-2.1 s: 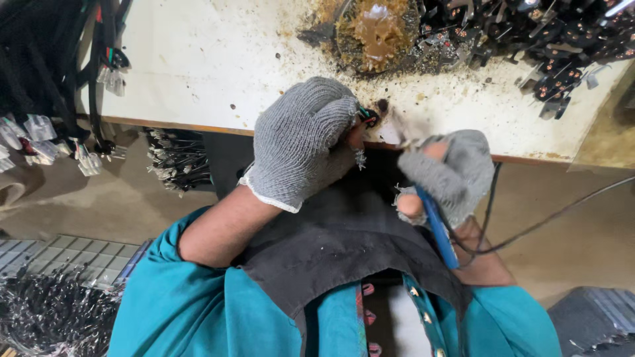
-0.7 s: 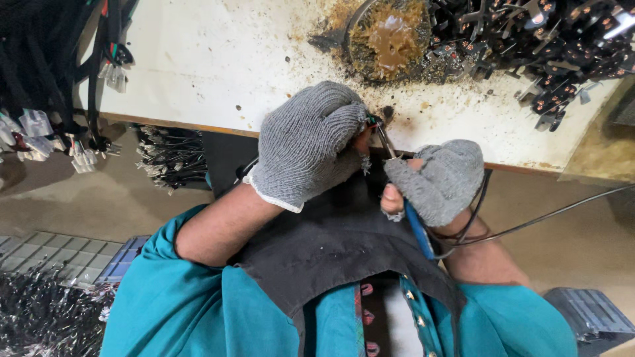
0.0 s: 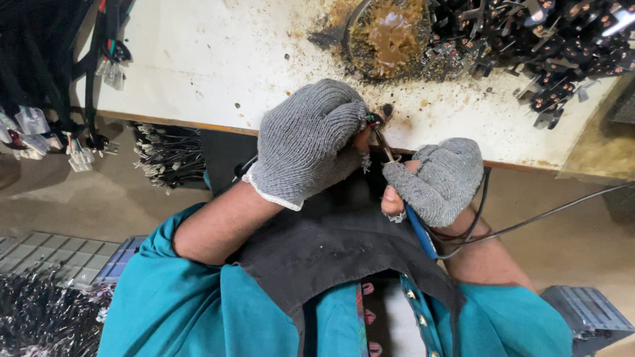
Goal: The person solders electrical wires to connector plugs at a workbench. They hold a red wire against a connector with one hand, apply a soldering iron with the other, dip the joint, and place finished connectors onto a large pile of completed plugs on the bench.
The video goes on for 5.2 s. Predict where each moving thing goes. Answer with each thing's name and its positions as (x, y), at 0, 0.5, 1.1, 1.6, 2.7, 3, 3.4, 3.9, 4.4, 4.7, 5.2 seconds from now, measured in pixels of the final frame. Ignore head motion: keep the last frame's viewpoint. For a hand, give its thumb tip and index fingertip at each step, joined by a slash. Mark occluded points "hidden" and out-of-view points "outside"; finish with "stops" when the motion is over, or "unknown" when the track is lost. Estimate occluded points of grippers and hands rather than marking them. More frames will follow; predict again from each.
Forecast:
blue-handled soldering iron: (409, 203) (408, 204) (552, 173) (540, 147) (523, 168) (500, 191) (441, 208) (399, 204) (390, 189) (427, 187) (461, 186)
black cable with round connector: (367, 120) (367, 124) (376, 130) (367, 142) (364, 148) (370, 146) (358, 156) (348, 156) (359, 149) (359, 146) (338, 171)
round black connector plug: hidden hidden hidden hidden (449, 128) (430, 146) (417, 144) (401, 142) (385, 139) (389, 143) hidden
left hand: (363, 136)/(362, 115) (358, 142)/(358, 119) (367, 148)/(367, 125) (361, 156)/(354, 142) (355, 160)/(355, 141) (364, 159)/(356, 149) (353, 168)/(347, 156) (344, 173)/(341, 154) (352, 156)/(345, 150) (348, 156)/(343, 151) (317, 194)/(322, 164)
right hand: (385, 182)/(394, 174) (383, 172)/(397, 165) (474, 139)/(520, 143) (485, 102)/(511, 115) (463, 128)/(539, 125) (456, 155)/(474, 155) (393, 180)/(401, 183) (381, 166)/(378, 168) (374, 162)/(380, 163) (389, 154)/(393, 149) (401, 157)/(421, 130)

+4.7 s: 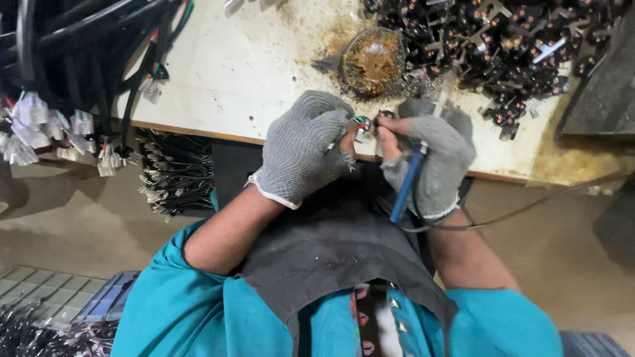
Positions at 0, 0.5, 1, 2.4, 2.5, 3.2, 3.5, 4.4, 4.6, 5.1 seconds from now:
blue-handled soldering iron: (420, 154) (449, 141) (408, 179) (475, 201) (441, 203) (447, 201) (454, 196) (455, 178) (456, 181) (463, 177)
black cable with round connector: (357, 125) (339, 137) hidden hidden hidden hidden hidden hidden hidden hidden
black cable with colored wires: hidden hidden hidden (339, 198) (335, 202) (371, 197) (365, 197) (370, 184) (369, 182) (364, 182)
round black connector plug: (384, 118) hidden hidden (377, 130) stops
left hand: (347, 137)/(343, 128) (320, 161)/(325, 132) unknown
right hand: (385, 126)/(387, 120) (394, 120)/(411, 94) (398, 150)/(399, 147) (405, 189)/(409, 178) (389, 201)/(389, 190) (386, 204)/(388, 196) (394, 201)/(401, 193) (392, 187)/(400, 169) (391, 181)/(399, 174) (400, 167)/(415, 161)

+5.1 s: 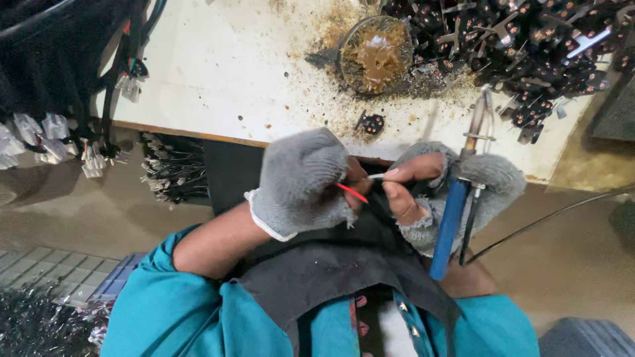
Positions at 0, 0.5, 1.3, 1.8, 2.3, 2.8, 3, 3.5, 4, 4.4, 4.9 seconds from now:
blue-handled soldering iron: (460, 183) (444, 144) (452, 174) (411, 193) (398, 198) (402, 200) (406, 204) (394, 201) (419, 200) (434, 155) (436, 169)
black cable with colored wires: (345, 187) (308, 50) (352, 137) (357, 129) (354, 126) (352, 129) (351, 131) (351, 130) (352, 134) (352, 135) (353, 143)
left hand: (361, 181)/(352, 171) (341, 56)/(325, 47) (353, 156)/(345, 130) (359, 146)/(354, 114) (357, 143)/(355, 105) (356, 144)/(353, 108) (354, 144)/(352, 107) (356, 145)/(348, 113) (351, 148)/(347, 117) (356, 146)/(345, 122) (356, 154)/(352, 114)
right hand: (389, 169)/(406, 163) (398, 117)/(409, 116) (417, 199)/(417, 153) (388, 190)/(404, 182) (379, 168)/(382, 184) (385, 170)/(392, 191) (392, 175)/(402, 186) (375, 174)/(384, 194) (390, 168)/(402, 165) (387, 142)/(422, 131) (377, 152)/(404, 135)

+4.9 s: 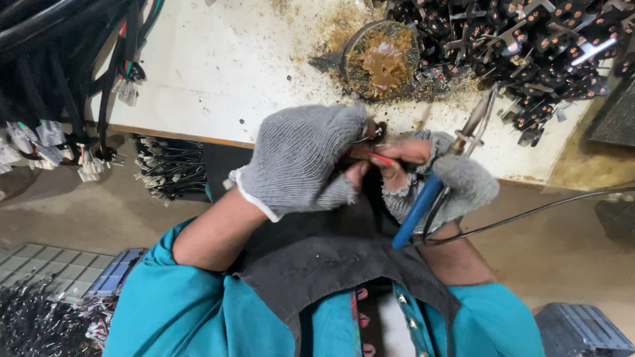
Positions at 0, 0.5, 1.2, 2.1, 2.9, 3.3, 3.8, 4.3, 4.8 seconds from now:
blue-handled soldering iron: (440, 177) (454, 178) (465, 219) (461, 170) (443, 165) (428, 182) (432, 194) (410, 192) (408, 172)
black cable with colored wires: (362, 152) (363, 164) (347, 175) (329, 63) (323, 59) (315, 81) (317, 167) (345, 208) (355, 142)
round black connector plug: (377, 131) (378, 143) (345, 106) (333, 6) outside (319, 12) (349, 122) (372, 168) (360, 135)
left hand: (366, 164)/(362, 127) (351, 182)/(360, 154) (359, 168)/(342, 176) (357, 71)/(341, 68) (346, 70)/(333, 70) (341, 89)/(326, 88) (331, 188)/(322, 181) (354, 224)/(343, 212) (352, 167)/(345, 151)
right hand: (383, 159)/(410, 144) (396, 168)/(398, 160) (393, 183)/(406, 178) (410, 136)/(416, 132) (404, 130)/(414, 127) (392, 146)/(400, 149) (375, 175)/(398, 147) (387, 170)/(394, 159) (374, 156)/(379, 137)

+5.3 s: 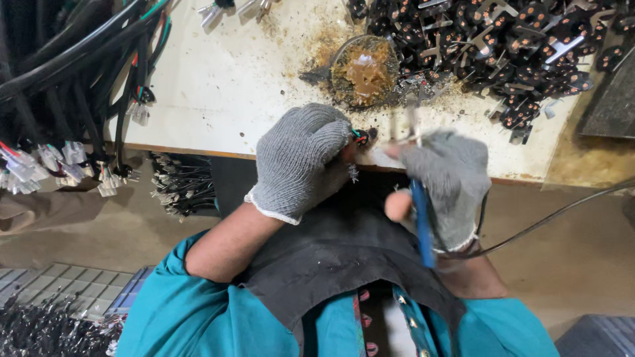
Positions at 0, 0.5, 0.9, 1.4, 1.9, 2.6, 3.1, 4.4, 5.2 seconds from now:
blue-handled soldering iron: (418, 188) (408, 202) (398, 207) (402, 208) (400, 210) (402, 211) (451, 191) (537, 111) (416, 155)
left hand: (345, 155)/(342, 144) (351, 157)/(343, 136) (354, 152)/(347, 128) (354, 151)/(345, 135) (351, 153)/(346, 128) (351, 153)/(347, 129) (347, 158)/(340, 141) stops
right hand: (380, 199)/(390, 153) (388, 194)/(390, 182) (380, 192)/(391, 200) (380, 188)/(384, 187) (386, 194)/(395, 195) (384, 183)/(395, 203) (426, 186)/(449, 166) (485, 87)/(506, 81) (394, 143)/(384, 135)

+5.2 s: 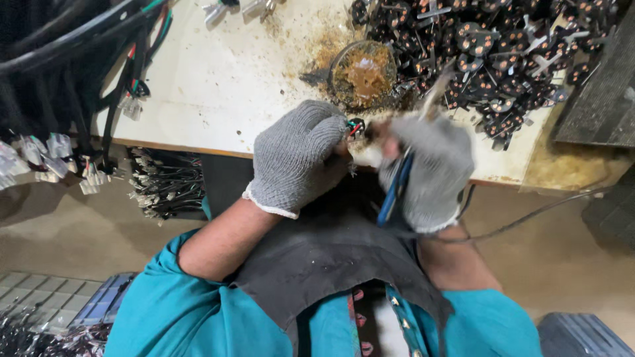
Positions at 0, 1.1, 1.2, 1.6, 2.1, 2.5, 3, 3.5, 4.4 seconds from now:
blue-handled soldering iron: (409, 154) (423, 172) (425, 164) (445, 157) (404, 179) (398, 177) (407, 174) (441, 192) (444, 197)
black cable with colored wires: (349, 130) (342, 141) (347, 151) (327, 147) hidden hidden hidden hidden hidden
round black connector plug: (356, 127) (368, 141) (374, 150) (386, 135) hidden hidden hidden hidden hidden
black cable with colored wires: hidden hidden hidden hidden hidden (115, 58) (31, 90) (295, 174) (344, 197)
left hand: (342, 149)/(339, 138) (338, 153)/(332, 144) (340, 165)/(337, 150) (302, 182)/(303, 141) (446, 131)/(499, 98) (119, 100)/(112, 98) (10, 92)/outside (277, 183)/(286, 180) (355, 212)/(356, 195)
right hand: (389, 142)/(380, 135) (374, 155)/(387, 145) (365, 161)/(380, 136) (378, 144)/(394, 117) (389, 162)/(388, 159) (374, 168)/(367, 149) (372, 149)/(386, 155) (386, 173)/(399, 166) (374, 195)/(388, 185)

